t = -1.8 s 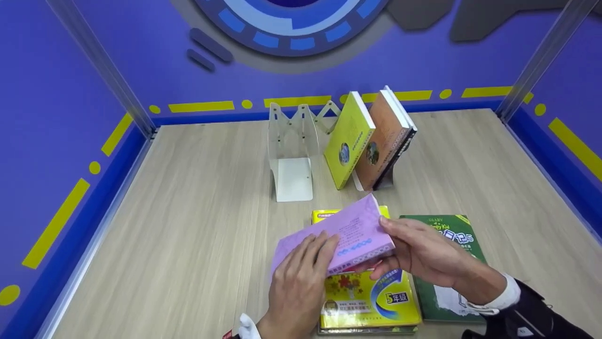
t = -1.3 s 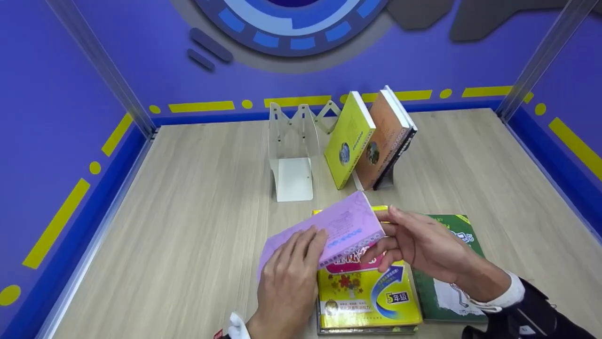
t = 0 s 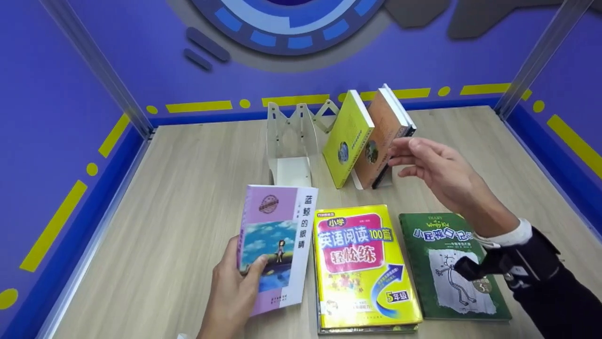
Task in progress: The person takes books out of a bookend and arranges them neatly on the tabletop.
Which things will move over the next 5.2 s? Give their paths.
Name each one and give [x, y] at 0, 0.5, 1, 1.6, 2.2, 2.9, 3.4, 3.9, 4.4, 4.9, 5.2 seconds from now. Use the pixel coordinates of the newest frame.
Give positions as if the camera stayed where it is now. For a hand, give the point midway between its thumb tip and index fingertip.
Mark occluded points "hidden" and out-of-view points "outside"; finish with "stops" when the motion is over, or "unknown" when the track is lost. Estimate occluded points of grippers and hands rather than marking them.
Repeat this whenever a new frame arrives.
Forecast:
purple paperback book: [275, 248] [268, 259] [263, 262] [265, 266] [267, 269] [265, 268] [265, 263] stops
left hand: [266, 247] [256, 250] [250, 253] [252, 257] [256, 259] [255, 257] [253, 253] [249, 255] stops
right hand: [401, 146] [394, 126] [386, 115] [372, 117] [362, 118] stops

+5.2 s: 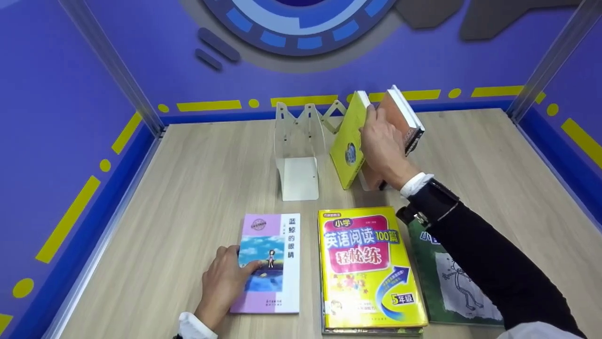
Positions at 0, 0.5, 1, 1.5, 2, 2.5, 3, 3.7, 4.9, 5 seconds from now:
small yellow paperback book: [353, 139] [352, 140] [351, 141] [351, 143] [357, 153] [363, 164] [369, 167] [374, 177] [344, 208] [342, 208]
left hand: [254, 257] [252, 257] [252, 257] [250, 257] [251, 257] [251, 258] [253, 254] [283, 237] [342, 246] [343, 246]
right hand: [369, 121] [366, 125] [363, 132] [363, 140] [374, 161] [380, 177] [389, 179] [399, 193] [380, 211] [379, 212]

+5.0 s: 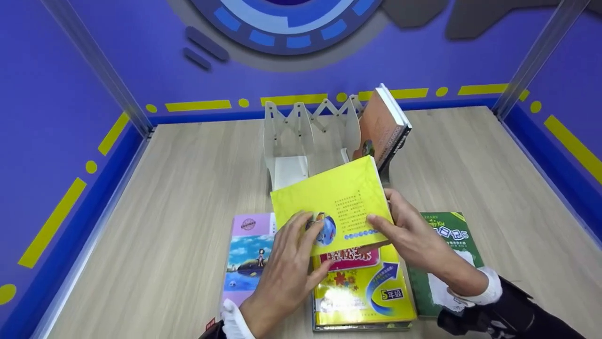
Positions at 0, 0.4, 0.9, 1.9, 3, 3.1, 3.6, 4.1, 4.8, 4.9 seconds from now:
small yellow paperback book: [331, 206] [331, 214] [330, 220] [325, 215] [278, 208] [274, 209] [260, 219] [247, 231] [243, 243] [244, 244]
left hand: [332, 244] [328, 241] [324, 235] [314, 230] [267, 219] [261, 219] [244, 223] [228, 230] [224, 242] [224, 243]
right hand: [367, 209] [367, 209] [369, 213] [365, 204] [390, 177] [393, 172] [406, 148] [417, 126] [403, 116] [400, 117]

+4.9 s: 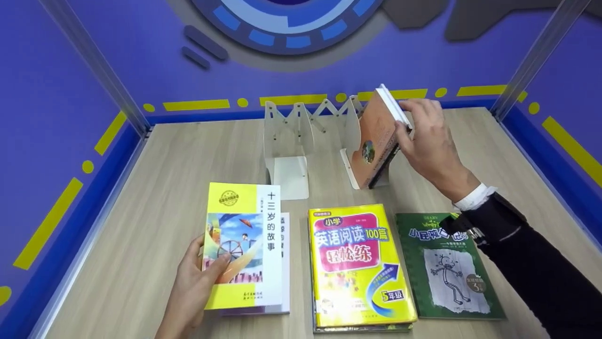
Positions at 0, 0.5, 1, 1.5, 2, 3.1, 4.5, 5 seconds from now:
small yellow paperback book: [244, 245] [244, 250] [246, 252] [248, 254] [253, 258] stops
left hand: [224, 244] [226, 248] [228, 250] [231, 252] [238, 254] [238, 259] [247, 263] [247, 264]
right hand: [401, 118] [396, 122] [391, 127] [387, 125] [386, 122] [384, 127] [387, 131] [388, 148]

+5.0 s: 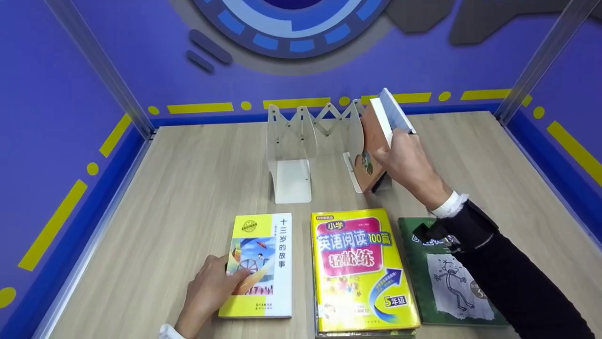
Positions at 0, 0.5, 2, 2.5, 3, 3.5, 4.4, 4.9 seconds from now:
orange paperback book: [373, 145] [379, 154] [402, 174] [409, 175] [387, 189] [360, 211] [337, 231] [335, 237]
left hand: [249, 268] [248, 267] [240, 257] [262, 235] [309, 230] [345, 243] stops
right hand: [391, 152] [395, 163] [425, 188] [436, 189] [419, 200] [396, 216] [377, 228] [376, 227]

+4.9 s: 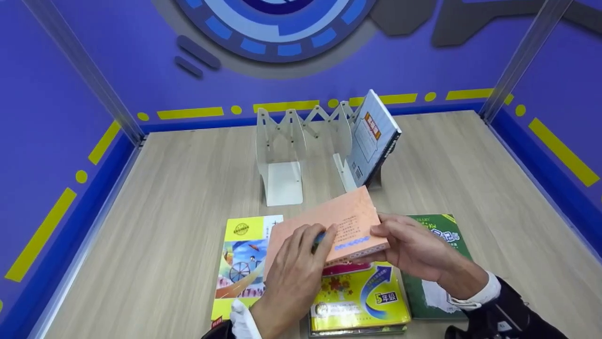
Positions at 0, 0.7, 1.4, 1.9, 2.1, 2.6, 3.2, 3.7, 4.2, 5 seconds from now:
orange paperback book: [325, 236] [318, 233] [295, 225] [274, 231] [263, 232] [244, 242] [227, 252] [228, 257] [236, 264] [246, 264]
left hand: [338, 246] [320, 241] [287, 235] [259, 233] [246, 230] [223, 227] [205, 235] [211, 242] [221, 248] [232, 249]
right hand: [364, 225] [362, 225] [373, 212] [391, 192] [399, 179] [413, 149] [409, 125] [397, 123] [395, 122] [391, 125]

